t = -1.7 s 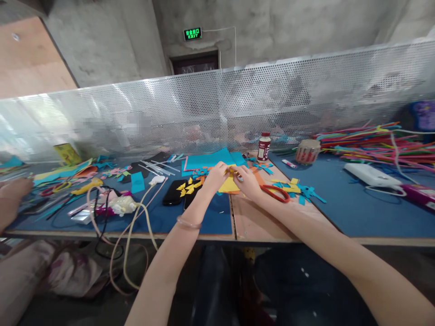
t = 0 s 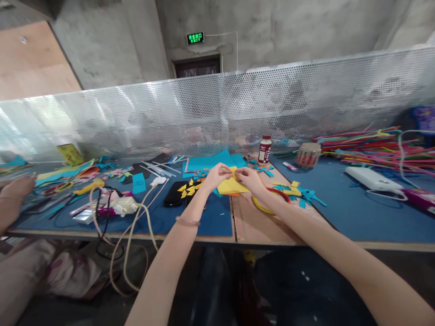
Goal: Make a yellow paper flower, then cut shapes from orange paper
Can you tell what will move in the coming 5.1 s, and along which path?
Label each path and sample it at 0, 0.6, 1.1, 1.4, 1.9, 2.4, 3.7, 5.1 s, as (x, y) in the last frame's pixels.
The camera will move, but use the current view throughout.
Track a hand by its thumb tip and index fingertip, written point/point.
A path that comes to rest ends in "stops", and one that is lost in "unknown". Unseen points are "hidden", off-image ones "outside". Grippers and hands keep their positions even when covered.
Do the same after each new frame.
left hand: (233, 175)/(230, 171) (232, 174)/(231, 173) (235, 173)/(232, 169) (234, 173)/(232, 170) (234, 173)/(233, 168) (232, 170)/(231, 169) (228, 166)/(229, 166) (231, 169)/(229, 164)

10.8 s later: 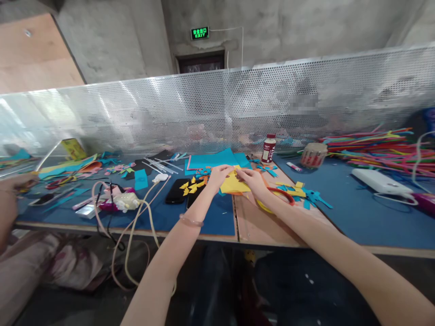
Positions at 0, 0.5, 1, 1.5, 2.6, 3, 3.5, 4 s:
small folded yellow paper piece: (235, 170) (236, 171) (234, 172) (234, 173) (235, 181) (235, 182) (237, 181) (232, 178)
left hand: (234, 167)/(236, 169) (236, 167)/(236, 171) (234, 168)/(236, 172) (235, 170)/(237, 172) (237, 176)/(235, 178) (236, 178)/(235, 181) (235, 181)/(236, 182) (231, 179)/(231, 181)
right hand: (237, 170)/(235, 174) (237, 171)/(236, 176) (237, 171)/(236, 175) (236, 172)/(235, 176) (235, 179)/(238, 182) (236, 179)/(238, 183) (238, 174)/(237, 179) (237, 182)/(233, 181)

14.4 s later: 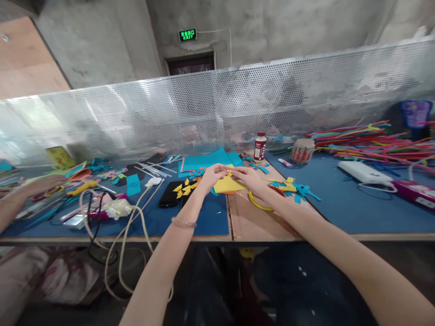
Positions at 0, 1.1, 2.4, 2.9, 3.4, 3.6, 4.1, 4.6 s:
right hand: (231, 171)/(228, 171) (233, 171)/(231, 170) (234, 172)/(232, 170) (234, 172)/(233, 170) (233, 172)/(232, 170) (232, 172)/(231, 170) (230, 172)/(230, 178) (229, 174)/(231, 181)

